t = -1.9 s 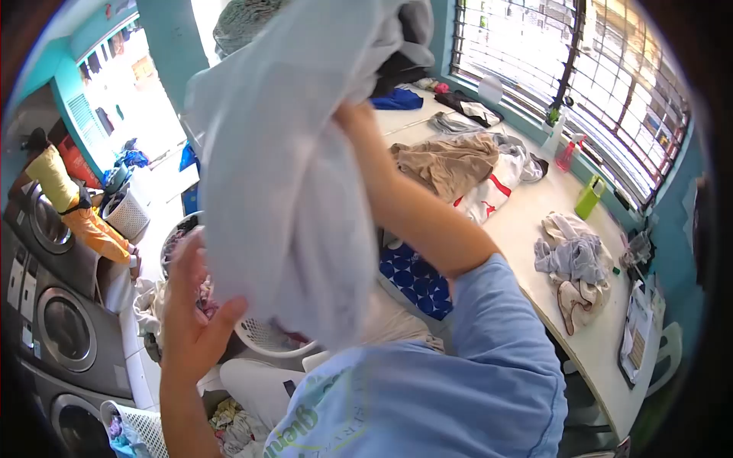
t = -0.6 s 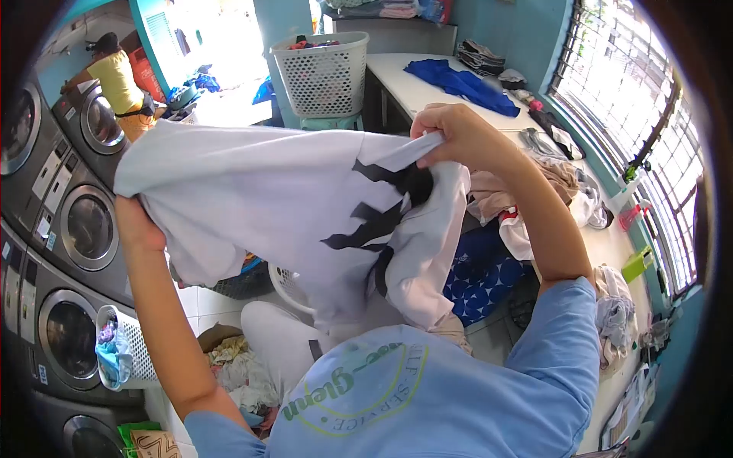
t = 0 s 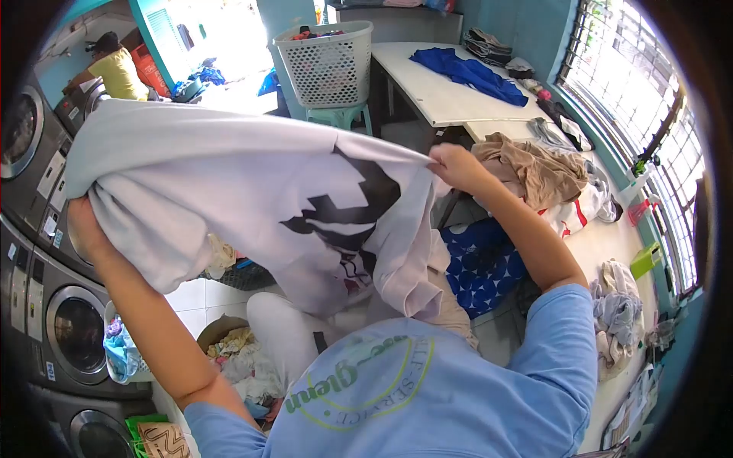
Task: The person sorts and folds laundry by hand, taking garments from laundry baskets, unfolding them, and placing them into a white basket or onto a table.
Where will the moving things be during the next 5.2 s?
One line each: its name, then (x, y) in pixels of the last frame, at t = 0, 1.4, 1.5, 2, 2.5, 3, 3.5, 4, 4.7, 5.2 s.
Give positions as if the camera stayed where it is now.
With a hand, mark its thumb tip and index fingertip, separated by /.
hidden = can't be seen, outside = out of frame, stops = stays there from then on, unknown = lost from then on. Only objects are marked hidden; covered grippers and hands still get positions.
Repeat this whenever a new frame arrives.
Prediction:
white sweatshirt with black print: (281, 200) (275, 262) (268, 261) (291, 243) (304, 264) (365, 232) (345, 248) (326, 259) (332, 217) (529, 55)
left hand: (81, 183)/(97, 149) (128, 206)/(136, 191) (122, 217)/(129, 202) (114, 255)/(119, 244) (205, 236)/(191, 223) (286, 265)/(291, 253) (243, 260)/(253, 243) (212, 269)/(228, 246) (222, 284)/(227, 275) (285, 308)/(280, 289)
right hand: (428, 167)/(433, 161) (367, 330)/(365, 321) (366, 320)/(368, 314) (448, 154)/(418, 156) (350, 220)/(338, 217) (359, 200)/(348, 195) (361, 210)/(354, 203) (352, 223)/(346, 215) (371, 163)/(366, 155) (573, 110)/(573, 106)

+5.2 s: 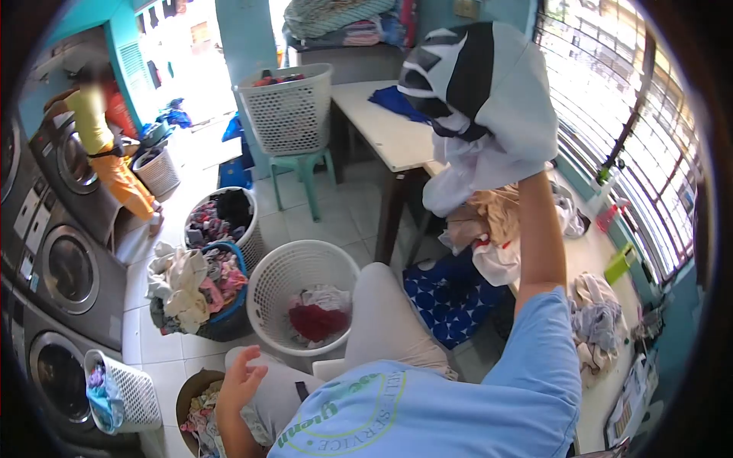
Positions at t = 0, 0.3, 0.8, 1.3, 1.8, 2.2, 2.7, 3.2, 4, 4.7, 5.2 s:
white sweatshirt with black print: (483, 109) (491, 172) (425, 197) stops
long white garment: hidden hidden (222, 444) (222, 453) (217, 412) (247, 398) (227, 391) (319, 243) (252, 350) (260, 385) (259, 399)
small off-white cloth: hidden hidden hidden (194, 445) (194, 445) (194, 445) (194, 445) (250, 414) (225, 394) (252, 395) (259, 412)
small light blue garment: outside outside outside outside outside outside outside outside outside (230, 449) (251, 391)
left hand: (262, 366)/(255, 348) (284, 390)/(278, 377) (255, 445)/(255, 447) (244, 436)/(238, 435) (266, 418)/(261, 410) (248, 412)/(240, 404) (189, 411)/(179, 403) (273, 423)/(267, 421) (251, 410)/(255, 407) (224, 433)/(221, 427) (221, 392)/(218, 386)
right hand: (532, 142)/(531, 138) (534, 204)/(537, 202) (498, 200)/(501, 194) (485, 246)/(490, 240) (266, 386)/(244, 378) (289, 358)/(277, 353) (288, 319)/(284, 320) (358, 205)/(334, 210) (286, 372)/(269, 345) (280, 389)/(271, 374) (285, 402)/(265, 395)

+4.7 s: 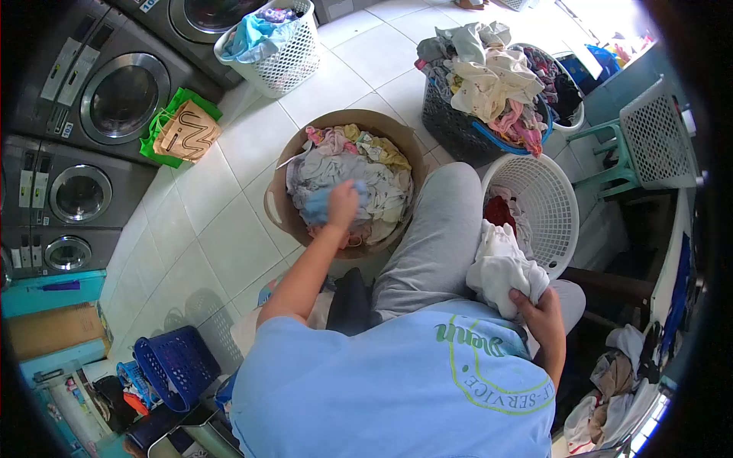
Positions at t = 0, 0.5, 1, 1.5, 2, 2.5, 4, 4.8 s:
long white garment: (521, 281) (514, 296) (553, 294) (622, 359) hidden outside hidden hidden
small off-white cloth: (495, 266) (483, 290) (517, 276) (630, 371) hidden outside hidden hidden
small light blue garment: (326, 203) (487, 249) (544, 247) (650, 374) hidden hidden hidden hidden
light grey garment: (326, 174) (326, 174) (348, 194) (453, 240) (465, 253) (442, 247) (624, 222) (655, 369)
floral patterned underwear: hidden (331, 201) (376, 236) (418, 268) (442, 264) (423, 259) (482, 271) (577, 279)
left hand: (353, 193)/(357, 185) (452, 200)/(456, 192) (337, 174)/(343, 169) (447, 248)/(447, 244) (468, 266)/(468, 242) (459, 243)/(450, 230) (480, 275)/(502, 252) (594, 245)/(599, 243)
right hand: (511, 296)/(517, 272) (498, 309)/(502, 285) (528, 295)/(537, 283) (603, 345)/(615, 336) unknown

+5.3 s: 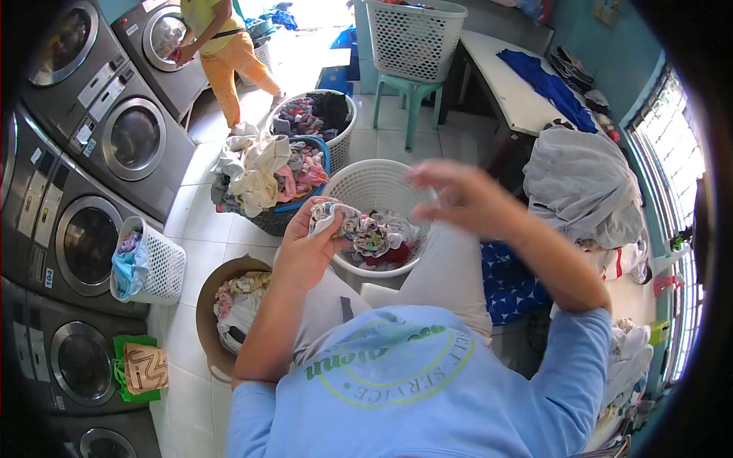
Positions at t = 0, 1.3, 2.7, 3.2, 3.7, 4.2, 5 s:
floral patterned underwear: (366, 231) (328, 229) (314, 251) (314, 251) hidden hidden hidden
white, grey and black logo garment: (237, 321) (237, 321) (233, 333) (235, 315) (299, 271) (286, 277) (315, 248)
left hand: (337, 214)/(333, 202) (252, 214)/(254, 213) (243, 304)/(252, 308) (301, 312)/(294, 313) (269, 309)/(267, 290) (220, 294)/(216, 287) (362, 277)/(367, 253)
right hand: (417, 215)/(411, 177) (410, 211)/(406, 206) (355, 230)/(355, 215) (306, 307)/(291, 287) (347, 223)/(342, 225) (379, 201)/(374, 212) (329, 232)/(322, 226)

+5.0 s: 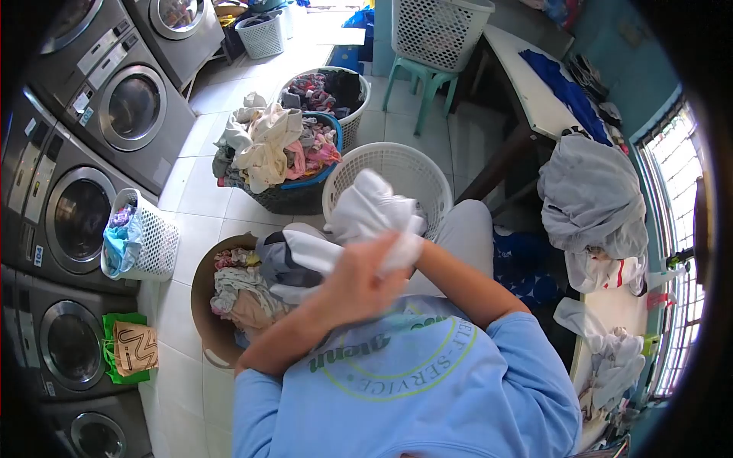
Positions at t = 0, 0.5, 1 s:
white, grey and black logo garment: (349, 235) (428, 257) (387, 229)
left hand: (403, 271)/(410, 245) (455, 369)/(477, 367) (306, 181)/(333, 185)
right hand: (355, 216)/(346, 210) (380, 204)/(363, 192) (392, 216)/(376, 190)

